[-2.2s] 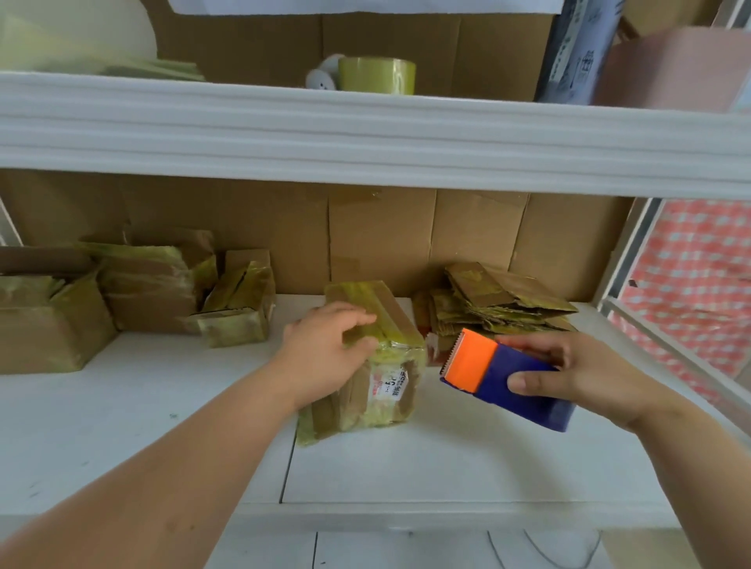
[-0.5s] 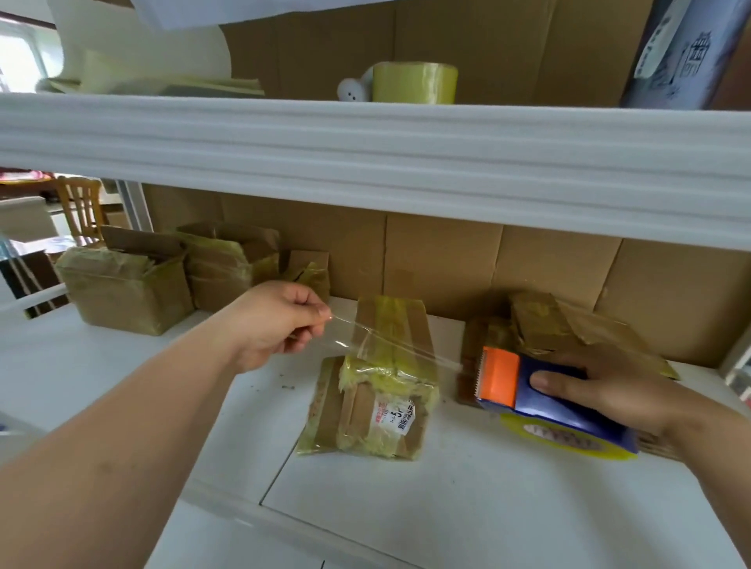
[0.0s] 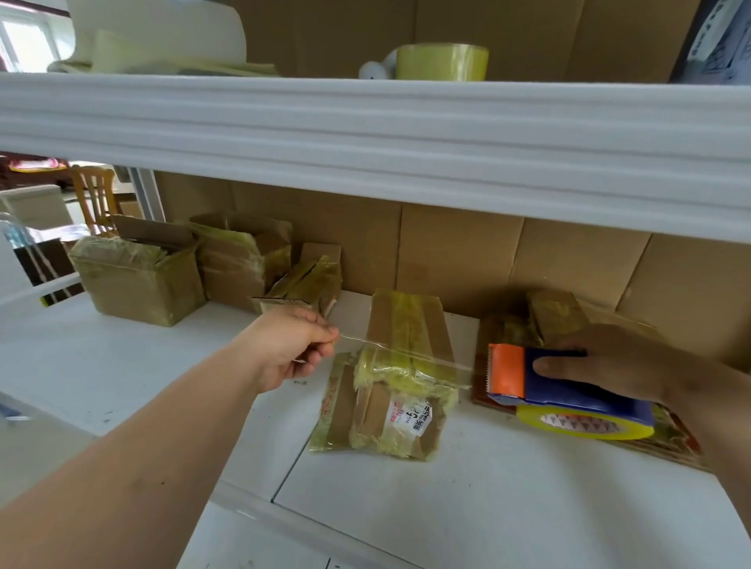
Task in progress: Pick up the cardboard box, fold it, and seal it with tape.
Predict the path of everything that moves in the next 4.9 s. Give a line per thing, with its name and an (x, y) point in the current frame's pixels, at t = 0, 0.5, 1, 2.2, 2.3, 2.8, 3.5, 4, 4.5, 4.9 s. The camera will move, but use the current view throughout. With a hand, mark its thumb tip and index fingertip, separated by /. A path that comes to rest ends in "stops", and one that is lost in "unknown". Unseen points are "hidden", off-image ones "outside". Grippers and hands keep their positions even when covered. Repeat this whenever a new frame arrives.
blue and orange tape dispenser: (566, 393) (539, 414) (517, 416) (550, 423) (562, 416) (574, 417) (528, 428) (511, 410) (501, 454) (501, 454)
left hand: (335, 334)/(338, 337) (342, 372)/(341, 378) (341, 384)/(346, 398) (436, 375)/(420, 331) (438, 376)/(422, 333) (430, 379)/(420, 335) (429, 381)/(420, 333) (420, 380)/(409, 320) (386, 366)/(369, 323) (374, 345)/(360, 329)
right hand: (527, 356)/(534, 373) (504, 380)/(524, 403) (482, 382)/(498, 400) (514, 390)/(515, 401) (531, 389)/(533, 404) (533, 396)/(538, 403) (466, 383)/(497, 387) (481, 387)/(508, 396) (433, 381)/(448, 342) (422, 370)/(451, 350)

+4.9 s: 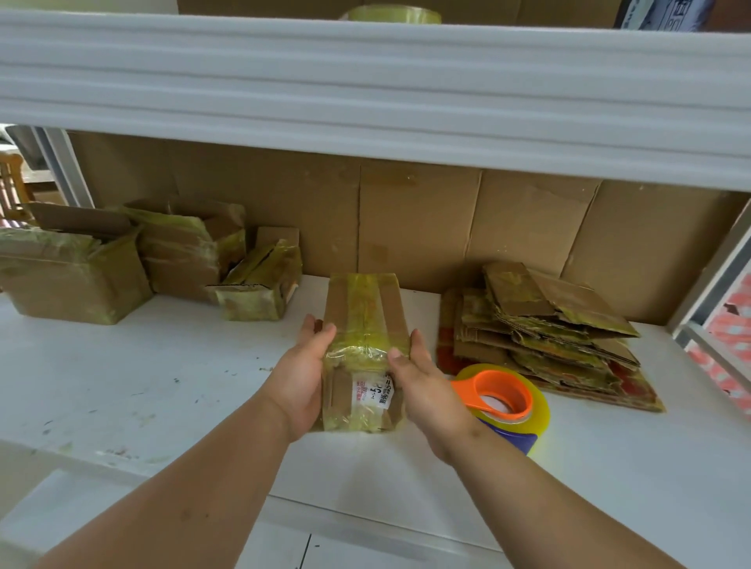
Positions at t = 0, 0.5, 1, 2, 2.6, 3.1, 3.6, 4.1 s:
blue and orange tape dispenser: (495, 408) (495, 408) (495, 408) (495, 408) (495, 408) (495, 408) (495, 408) (482, 420)
taped cardboard box with white labels: (364, 352) (357, 353) (356, 353) (344, 364) (325, 341) (323, 355) (348, 370) (341, 368)
left hand: (341, 322)/(326, 309) (338, 355)/(339, 313) (337, 351)/(339, 312) (293, 365)/(332, 309) (255, 317)/(283, 295) (273, 309)/(279, 288) (328, 333)/(335, 312) (348, 364)/(330, 320)
right hand: (391, 342)/(416, 321) (379, 360)/(378, 334) (387, 369)/(380, 332) (400, 323)/(407, 305) (371, 314)/(383, 284) (357, 333)/(364, 297) (370, 380)/(373, 335) (463, 405)/(468, 376)

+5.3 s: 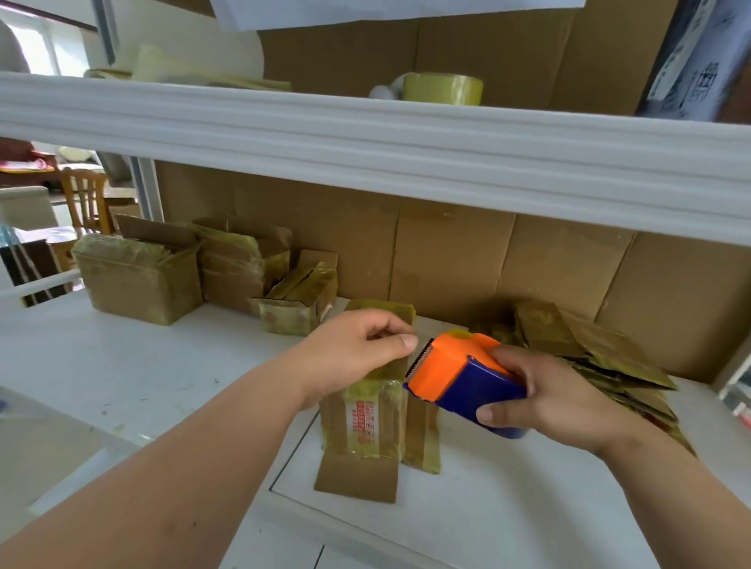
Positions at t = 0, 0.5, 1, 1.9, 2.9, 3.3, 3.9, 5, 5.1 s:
blue and orange tape dispenser: (467, 381) (444, 381) (414, 391) (500, 402) (473, 426) (473, 422) (493, 421) (492, 426) (492, 433)
left hand: (415, 336)/(421, 336) (402, 331)/(403, 342) (365, 321)/(367, 337) (283, 343)/(283, 348) (327, 388)/(311, 406) (302, 357)/(313, 360) (394, 382)/(402, 344) stops
right hand: (476, 421)/(469, 375) (462, 415)/(460, 379) (414, 401)/(441, 382) (482, 351)/(508, 392) (449, 387)/(474, 416) (451, 387)/(475, 414) (471, 388)/(487, 414) (443, 383)/(475, 390) (439, 391)/(471, 398)

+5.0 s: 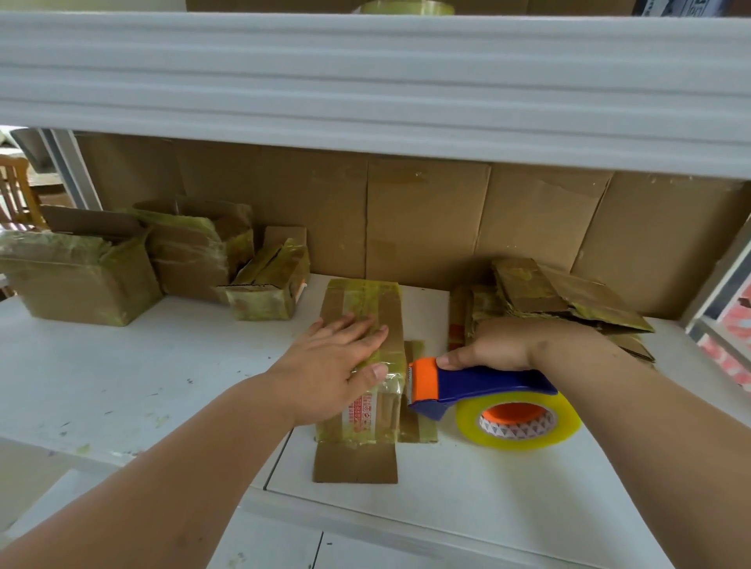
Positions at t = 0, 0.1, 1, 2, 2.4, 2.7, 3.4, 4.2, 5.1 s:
taped cardboard box with white labels: (360, 370) (360, 371) (362, 368) (362, 368) (360, 368) (360, 368) (362, 369) (360, 367) (351, 324)
left hand: (386, 362)/(389, 322) (383, 361)/(389, 320) (370, 370)/(368, 331) (318, 381)/(329, 348) (329, 372)/(334, 339) (308, 390)/(330, 339) (351, 367)/(334, 339) (322, 369)/(330, 340) (266, 380)/(286, 359)
right hand: (434, 357)/(467, 360) (430, 366)/(463, 367) (404, 364)/(404, 322) (384, 377)/(380, 342) (382, 374)/(378, 342) (406, 381)/(383, 342) (362, 379)/(381, 351) (380, 374)/(380, 349) (416, 328)/(410, 303)

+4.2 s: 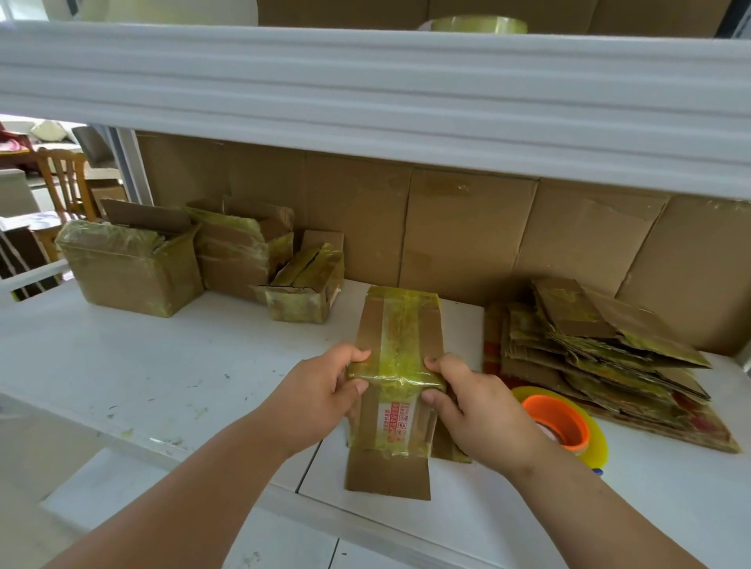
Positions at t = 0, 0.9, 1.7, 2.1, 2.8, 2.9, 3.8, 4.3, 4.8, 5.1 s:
blue and orange tape dispenser: (547, 432) (547, 432) (547, 432) (547, 432) (547, 432) (547, 432) (547, 432) (547, 432) (536, 438) (622, 469)
taped cardboard box with white labels: (397, 378) (390, 334) (414, 319) (373, 340) (367, 322) (366, 314) (355, 277) stops
left hand: (363, 377)/(372, 348) (306, 383)/(327, 363) (312, 329)/(326, 360) (309, 330)/(312, 315) (340, 319)/(337, 318) (336, 301)/(336, 310) (343, 292)/(344, 276) (420, 311)/(424, 314) (468, 367)/(479, 369) (509, 368)/(513, 386)
right hand: (422, 388)/(422, 362) (463, 345)/(458, 318) (452, 374)/(447, 368) (433, 388)/(466, 353) (394, 343)/(406, 322) (386, 334)/(397, 310) (369, 318)/(378, 285) (476, 348)/(474, 347) (541, 487)/(547, 460) (630, 518)/(628, 488)

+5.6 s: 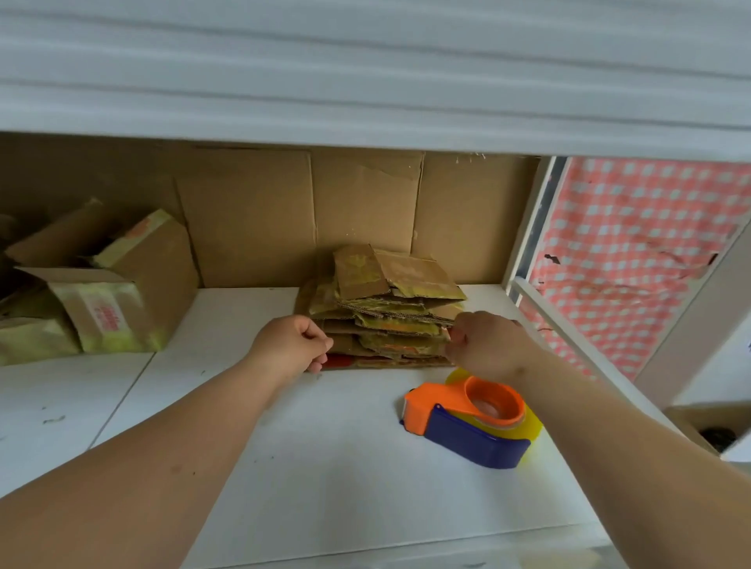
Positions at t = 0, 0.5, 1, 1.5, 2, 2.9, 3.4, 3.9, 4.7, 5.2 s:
small plain cardboard box: (394, 273) (390, 272) (382, 247) (329, 270) (250, 378) (270, 384) (252, 386) (260, 373) (249, 373) (257, 369)
left hand: (329, 340)/(327, 343) (297, 334)/(314, 330) (315, 313)/(310, 323) (204, 332)/(231, 317) (76, 396)/(99, 370) (187, 354)/(172, 338) (151, 316)/(141, 331) (185, 349)/(183, 307) (186, 347)/(175, 368) (185, 344)/(159, 295)
right hand: (441, 341)/(453, 337) (434, 326)/(418, 302) (433, 272)/(418, 238) (382, 290)/(358, 251) (246, 366)/(268, 334) (302, 304)/(310, 307) (291, 333)/(305, 311) (267, 332)/(280, 281) (238, 356)/(268, 306) (268, 339)/(299, 301)

